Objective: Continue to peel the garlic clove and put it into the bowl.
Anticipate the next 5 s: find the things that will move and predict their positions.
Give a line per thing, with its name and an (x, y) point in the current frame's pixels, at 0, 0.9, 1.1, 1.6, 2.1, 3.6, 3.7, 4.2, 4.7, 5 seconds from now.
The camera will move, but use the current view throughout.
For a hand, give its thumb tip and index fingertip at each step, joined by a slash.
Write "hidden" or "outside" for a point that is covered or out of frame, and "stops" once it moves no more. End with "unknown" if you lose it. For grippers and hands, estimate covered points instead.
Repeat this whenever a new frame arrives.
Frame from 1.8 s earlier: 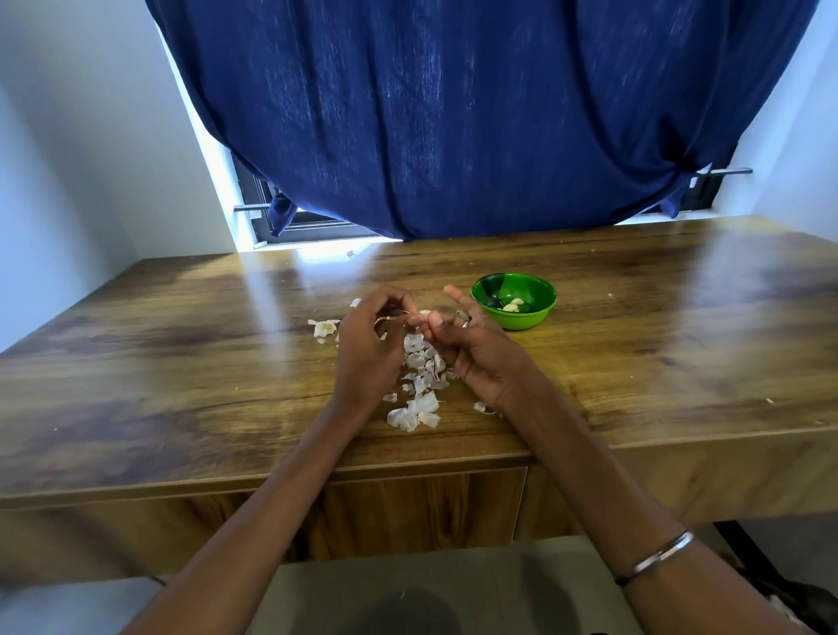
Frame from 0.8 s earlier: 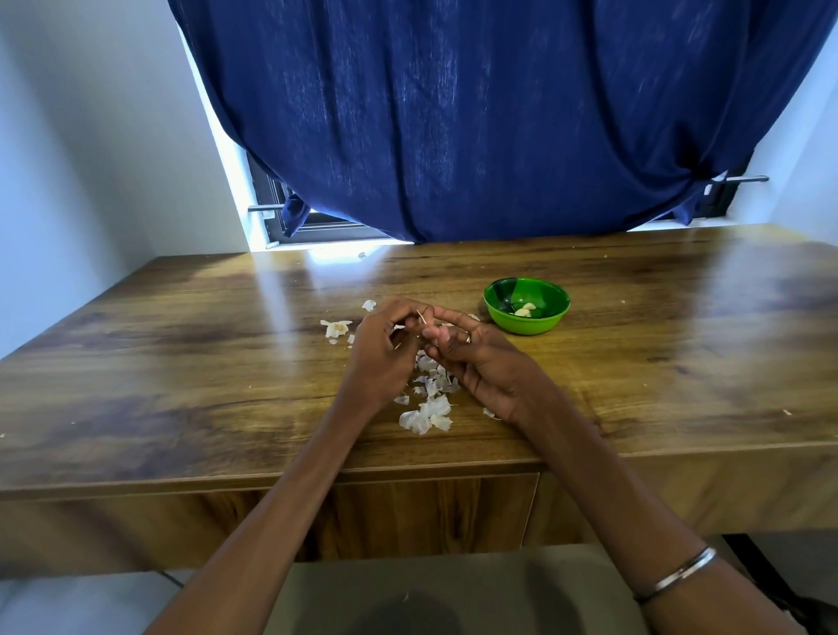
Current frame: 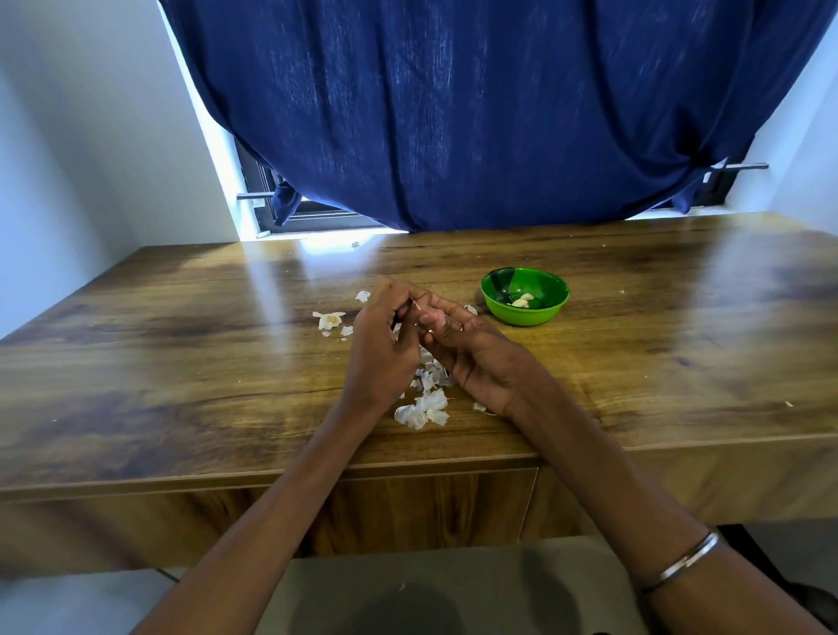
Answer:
garlic clove: (426, 313) (431, 312) (431, 311) (435, 307) (449, 301) (428, 310) (429, 311) (426, 321) (426, 325) (432, 316)
left hand: (424, 312)/(426, 312) (417, 316)/(428, 312) (420, 306)/(422, 308) (426, 313)/(416, 302) (393, 353)/(420, 301) (425, 315)/(423, 312) (424, 317)/(424, 317) (398, 332)/(417, 325) (419, 326)/(419, 329) (417, 328)/(424, 328)
right hand: (423, 329)/(414, 302) (423, 332)/(418, 307) (426, 332)/(423, 298) (430, 319)/(436, 288) (449, 313)/(449, 284) (418, 314)/(446, 266) (419, 313)/(445, 267) (424, 329)/(436, 276) (434, 334)/(429, 285) (450, 331)/(443, 272)

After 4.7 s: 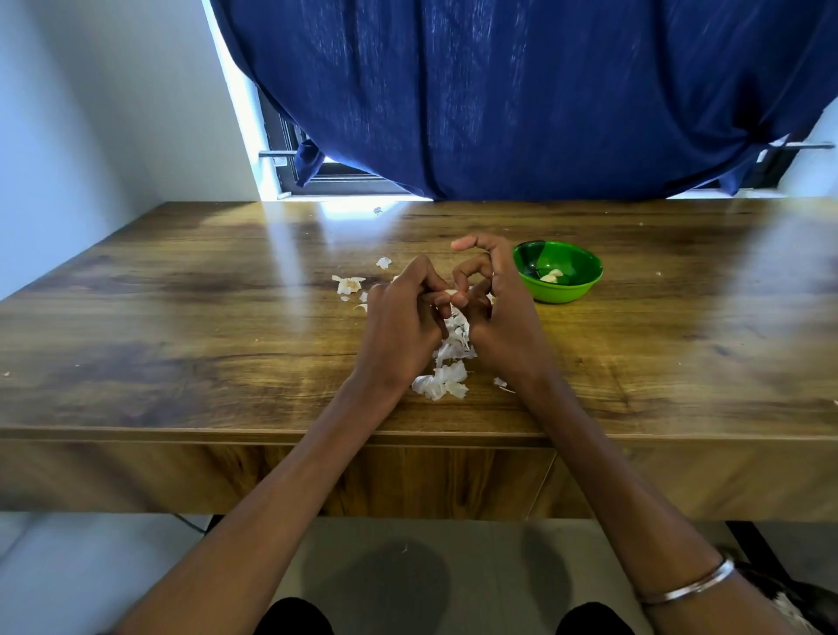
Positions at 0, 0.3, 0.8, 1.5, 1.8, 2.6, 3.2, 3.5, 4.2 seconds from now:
garlic clove: (450, 293) (457, 285) (456, 284) (439, 269) (441, 270) (447, 274) stops
left hand: (444, 294)/(444, 297) (440, 296)/(448, 297) (447, 289)/(449, 272) (435, 278)/(430, 265) (440, 280)/(435, 265) (445, 282)/(444, 267) (447, 290)/(447, 276) (441, 301)/(445, 285) (439, 294)/(448, 269)
right hand: (458, 303)/(457, 251) (474, 302)/(473, 238) (475, 305)/(469, 234) (454, 287)/(469, 234) (437, 273)/(474, 229) (450, 274)/(485, 231) (448, 285)/(478, 235) (441, 286)/(457, 247) (453, 280)/(477, 233)

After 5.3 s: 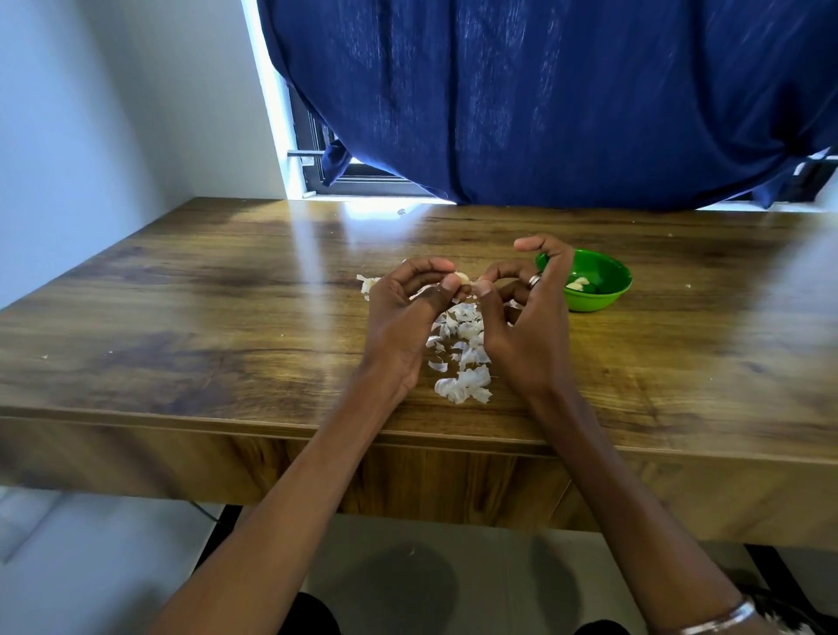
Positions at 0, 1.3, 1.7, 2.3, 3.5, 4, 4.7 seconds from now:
garlic clove: (462, 278) (484, 293) (471, 293) (462, 281) (470, 282) (475, 285) (469, 290)
left hand: (457, 285)/(454, 271) (470, 307)/(478, 280) (465, 298)/(468, 278) (460, 287)/(457, 279) (457, 284)/(460, 280) (472, 288)/(468, 278) (468, 291)/(466, 289)
right hand: (481, 285)/(517, 245) (500, 277)/(536, 238) (510, 283)/(537, 245) (481, 295)/(502, 259) (478, 290)/(508, 256) (478, 291)/(516, 245) (472, 300)/(510, 244)

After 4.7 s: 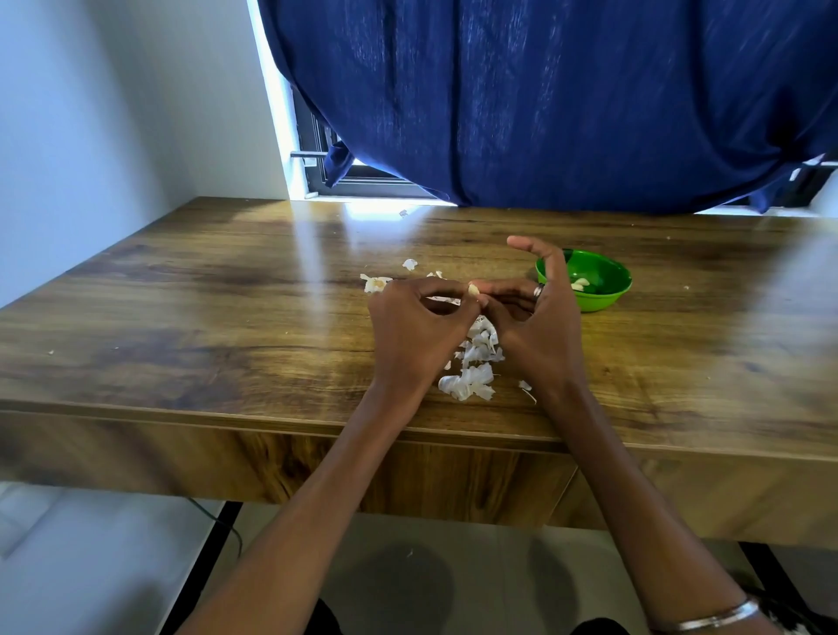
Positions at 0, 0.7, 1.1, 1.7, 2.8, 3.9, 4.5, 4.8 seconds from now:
left hand: (472, 290)/(471, 288) (472, 293)/(470, 291) (470, 297)/(464, 294) (466, 291)/(468, 288) (468, 288)/(475, 291) (470, 291)/(466, 299) (482, 292)/(455, 282) (472, 296)/(454, 276)
right hand: (476, 299)/(513, 244) (475, 298)/(534, 222) (466, 307)/(522, 224) (476, 296)/(540, 228) (473, 306)/(524, 241) (474, 290)/(515, 237) stops

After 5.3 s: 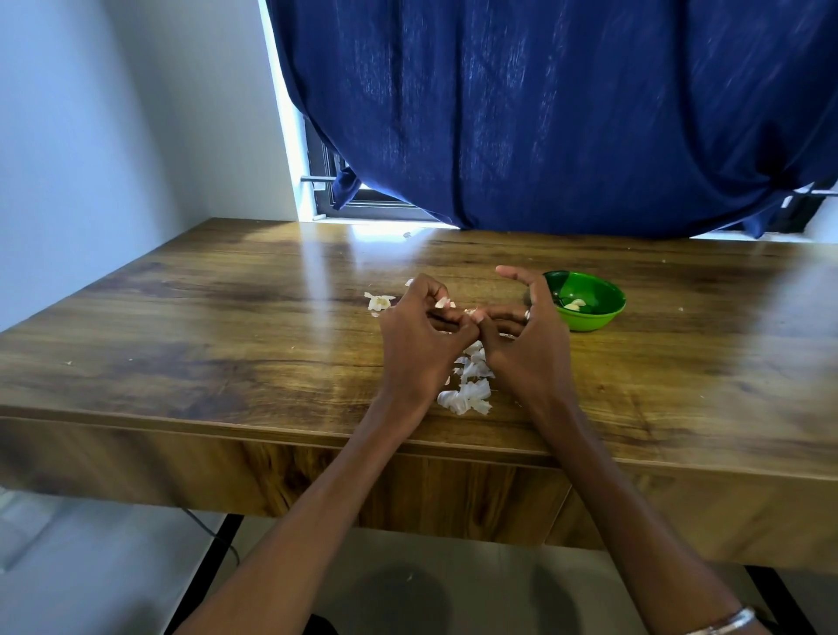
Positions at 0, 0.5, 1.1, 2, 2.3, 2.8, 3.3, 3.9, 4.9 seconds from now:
garlic clove: (470, 312) (480, 311) (476, 309) (477, 313) (474, 309) (476, 312) (475, 311) (469, 313) (489, 303)
left hand: (471, 319)/(447, 307) (460, 314)/(450, 303) (470, 311)/(467, 302) (473, 317)/(459, 304) (467, 316)/(449, 297) (453, 310)/(461, 300) (445, 325)/(458, 296) (461, 309)/(447, 296) (424, 333)/(457, 324)
right hand: (473, 317)/(500, 268) (488, 309)/(514, 273) (478, 309)/(497, 281) (486, 313)/(501, 275) (468, 326)/(495, 272) (485, 321)/(500, 272) (479, 317)/(507, 275) (477, 316)/(507, 274) (495, 311)/(508, 282)

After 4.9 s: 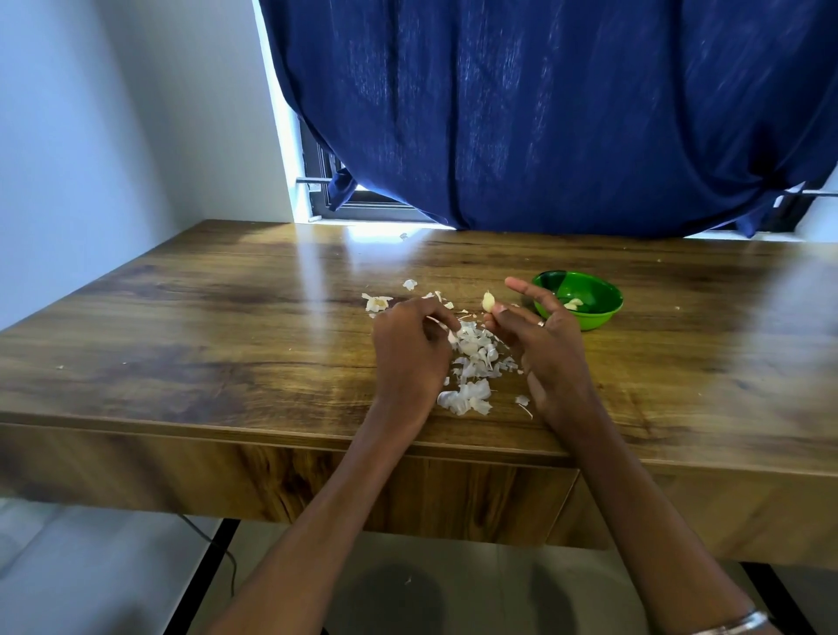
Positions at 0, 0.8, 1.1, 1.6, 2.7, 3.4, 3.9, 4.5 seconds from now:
garlic clove: (488, 302) (479, 307) (478, 310) (473, 317) (476, 311) (524, 280) (569, 302) (569, 302)
left hand: (423, 334)/(457, 324) (471, 312)/(472, 302) (475, 311)/(475, 305) (472, 321)/(469, 312) (465, 315)/(466, 312) (441, 319)/(438, 310) (382, 281)/(408, 290) (376, 291)/(412, 299)
right hand: (494, 311)/(507, 281) (478, 310)/(485, 289) (485, 315)/(484, 303) (473, 320)/(491, 284) (479, 317)/(509, 274) (531, 286)/(574, 248) (567, 278)/(584, 234) (467, 341)/(461, 290)

